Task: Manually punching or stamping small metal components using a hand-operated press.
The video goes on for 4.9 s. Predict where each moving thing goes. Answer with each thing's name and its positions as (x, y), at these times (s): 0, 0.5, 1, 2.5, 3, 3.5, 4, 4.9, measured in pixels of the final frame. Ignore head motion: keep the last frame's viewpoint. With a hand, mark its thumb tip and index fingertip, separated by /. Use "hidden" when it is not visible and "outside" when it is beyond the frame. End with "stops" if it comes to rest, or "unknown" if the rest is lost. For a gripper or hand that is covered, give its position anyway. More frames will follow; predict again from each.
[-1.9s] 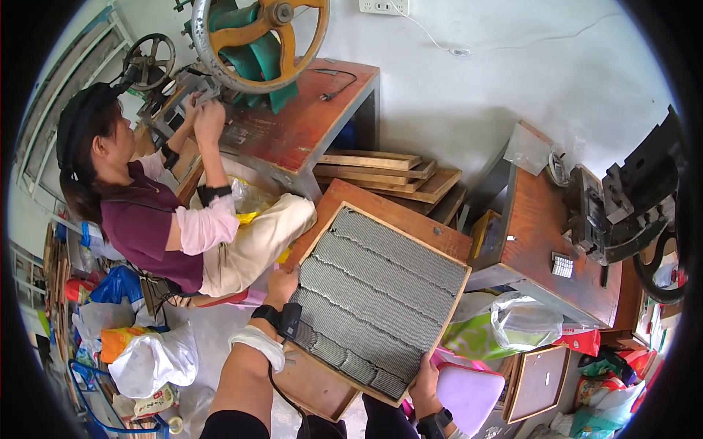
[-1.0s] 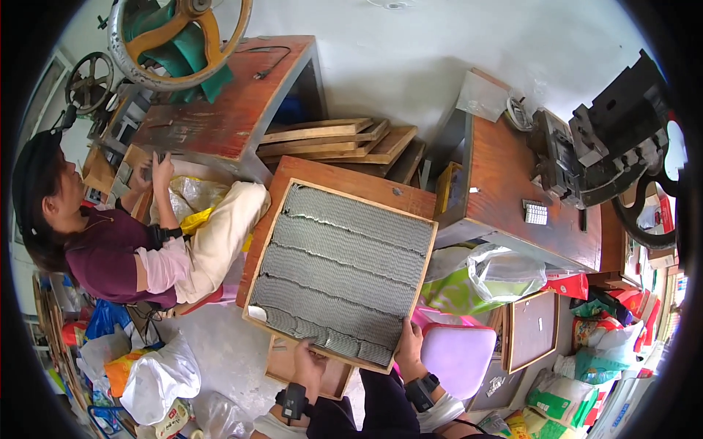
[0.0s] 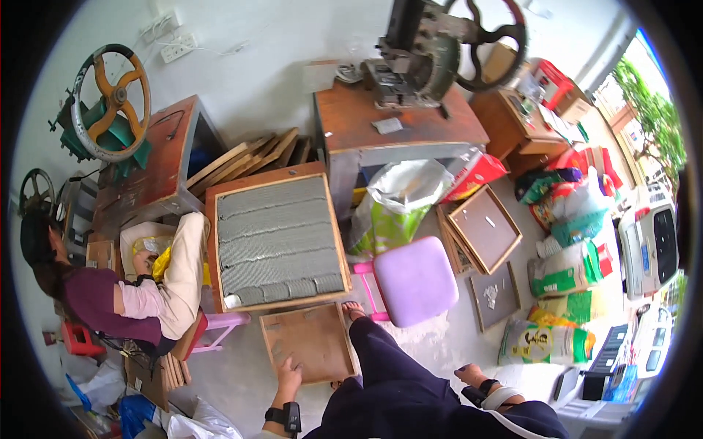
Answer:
pink stool with purple cushion: (414, 282) (414, 282) (414, 282) (405, 379) (407, 379) (419, 332) stops
lime green and white sack: (398, 203) (398, 203) (398, 203) (404, 224) (400, 228) (407, 233) (399, 248) (399, 287)
left hand: (299, 366)/(300, 367) (287, 427)/(286, 431) (445, 366)/(438, 361) (400, 420)/(402, 412) (442, 369)/(432, 380) (407, 242)/(400, 241) (376, 239)/(366, 244) (362, 276)/(359, 277)
right hand: (452, 375)/(456, 378) (470, 368)/(471, 365) (519, 339)/(521, 339) (456, 226)/(460, 225) (460, 233)/(466, 230) (461, 241)/(466, 237) (436, 245)/(444, 246) (434, 316)/(431, 318)

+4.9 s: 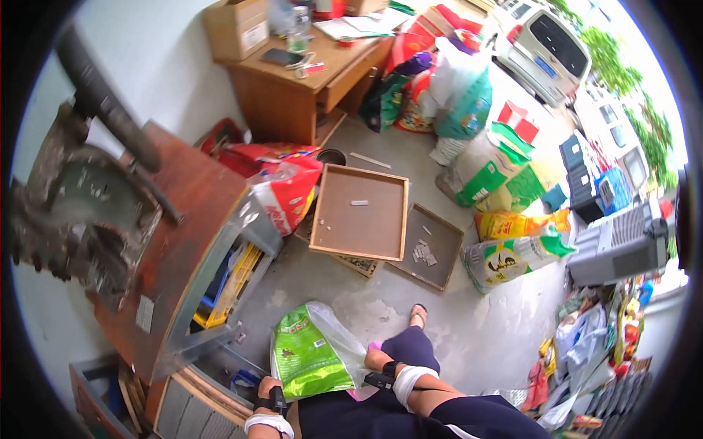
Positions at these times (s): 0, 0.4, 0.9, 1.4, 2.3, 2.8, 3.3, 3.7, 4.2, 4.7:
lime green and white sack: (315, 351) (345, 352) (467, 316) (482, 295) (483, 309) (483, 309) (483, 309) hidden hidden hidden
red sack with yellow lettering: (258, 157) (258, 157) (258, 157) (258, 157) (258, 157) (258, 157) (258, 157) (258, 157) (258, 157) (245, 148)
left hand: (279, 384)/(278, 387) (290, 368)/(285, 368) (442, 313)/(433, 318) (480, 288)/(478, 286) (372, 305)/(362, 309) (337, 351)/(334, 351) (268, 420)/(270, 417) (312, 399)/(312, 397) (247, 312)/(230, 309) (218, 216)/(197, 214)
right hand: (365, 361)/(365, 360) (400, 355)/(398, 355) (498, 346)/(495, 348) (504, 309)/(501, 309) (526, 345)/(511, 359) (459, 333)/(458, 334) (373, 246)/(376, 243) (260, 189)/(255, 184) (243, 196)/(236, 193) (232, 180)/(234, 173)

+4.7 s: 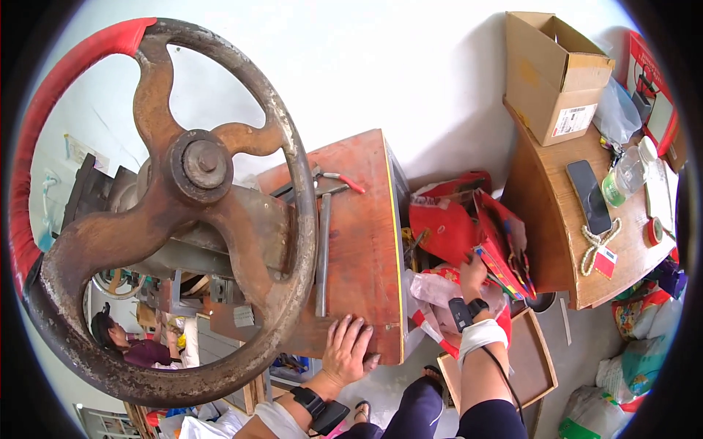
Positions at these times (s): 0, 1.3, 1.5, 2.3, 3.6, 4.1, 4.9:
pink stool with purple cushion: outside outside outside outside (354, 432) (337, 424) (280, 390)
red sack with yellow lettering: (500, 247) outside (306, 428) (352, 402) (329, 364) (330, 355) (367, 364)
left hand: (380, 355)/(368, 328) outside outside outside (342, 427)/(343, 433) (335, 410)/(340, 412) (298, 406)/(297, 402)

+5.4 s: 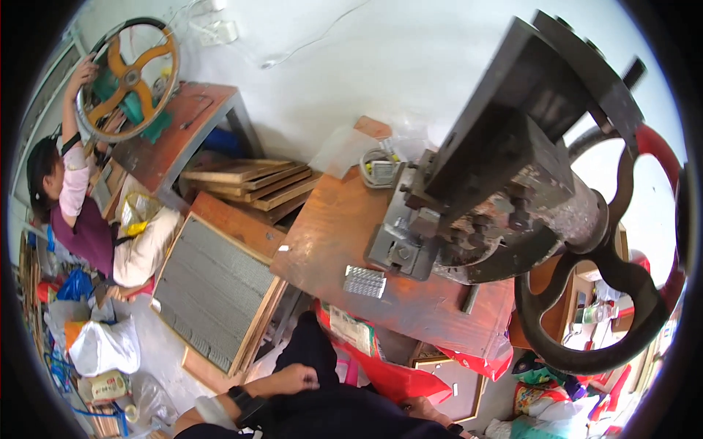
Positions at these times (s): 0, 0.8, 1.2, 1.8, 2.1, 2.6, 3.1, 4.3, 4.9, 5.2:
red sack with yellow lettering: (379, 360) (382, 367) (348, 363) (357, 371) (376, 368) (363, 361) (358, 366) (365, 358) (348, 352) (337, 334)
left hand: (315, 386)/(312, 383) (355, 370)/(361, 348) (301, 342)/(304, 336) (320, 350)/(320, 347) (332, 363)/(334, 363) (310, 344)/(316, 340) (330, 356)/(338, 361) (336, 354)/(332, 359) (339, 402)/(333, 386) (308, 331)/(313, 322)
right hand: (402, 411)/(398, 407) (346, 395)/(344, 385) (373, 385)/(381, 372) (362, 375)/(365, 373) (411, 341)/(419, 344) (369, 397)/(371, 378) (332, 352)/(326, 335) (395, 356)/(401, 343) (409, 325)/(401, 322) (391, 341)/(382, 338)

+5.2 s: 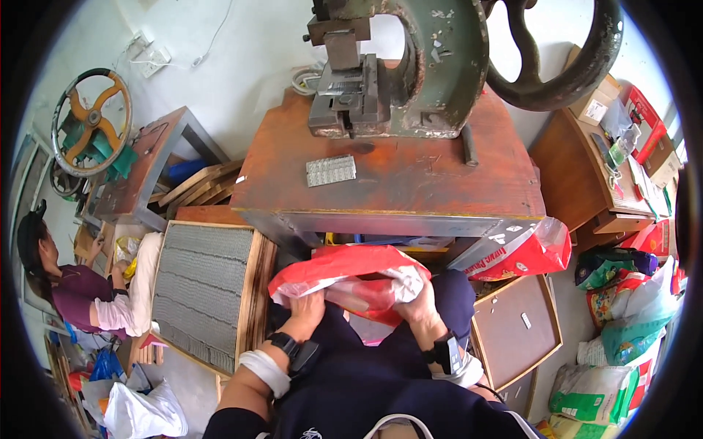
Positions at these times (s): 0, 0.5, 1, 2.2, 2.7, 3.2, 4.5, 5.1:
red sack with yellow lettering: (351, 283) (382, 286) (382, 287) (372, 288) (384, 287) (378, 273) (385, 270) (377, 270)
left hand: (320, 295)/(321, 282) (359, 289)/(364, 284) (372, 305)/(373, 290) (298, 252)/(299, 248) (335, 287)/(345, 273) (317, 259)/(320, 247) (344, 268)/(331, 238) (326, 273)/(327, 249)
right hand: (418, 266)/(405, 264) (441, 271)/(425, 271) (383, 300)/(364, 282) (429, 323)/(432, 300) (371, 335)/(362, 304) (419, 282)/(407, 257) (382, 326)/(374, 319) (412, 318)/(401, 287)

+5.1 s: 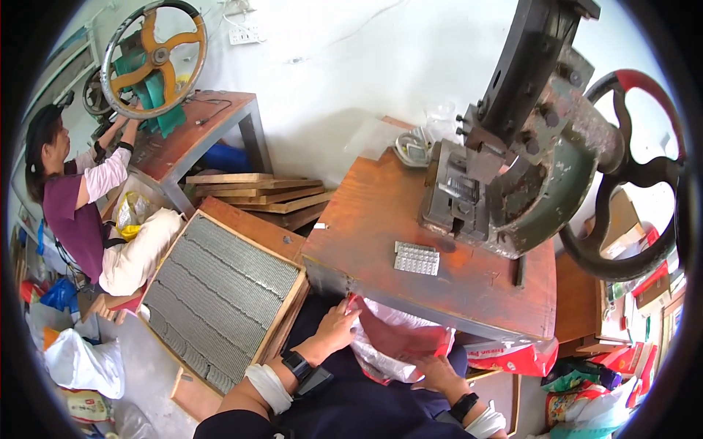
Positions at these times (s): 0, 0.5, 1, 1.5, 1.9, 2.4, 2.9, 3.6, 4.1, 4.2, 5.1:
red sack with yellow lettering: (398, 340) (387, 330) stops
handful of metal strips: (158, 323) (158, 323) (158, 323) (158, 323) (158, 323) (160, 324) (159, 324) (156, 327) (182, 313) (187, 307) (401, 231)
left hand: (351, 329)/(360, 309) (281, 314)/(279, 305) (169, 347)/(161, 342) (157, 334)/(156, 324) (159, 335)/(159, 325) (160, 337)/(158, 328) (160, 339)/(158, 330) (156, 340)/(153, 327) (190, 326)/(181, 313) (191, 321)/(184, 307) (400, 242)/(392, 228)
right hand: (413, 387)/(411, 359) (441, 286)/(441, 250) (447, 270)/(451, 252) (461, 265)/(461, 253) (460, 264)/(461, 253) (462, 264)/(464, 253) (466, 264)/(469, 253) (467, 267)/(468, 254) (454, 272)/(454, 259) (455, 274)/(456, 262) (420, 282)/(422, 253)

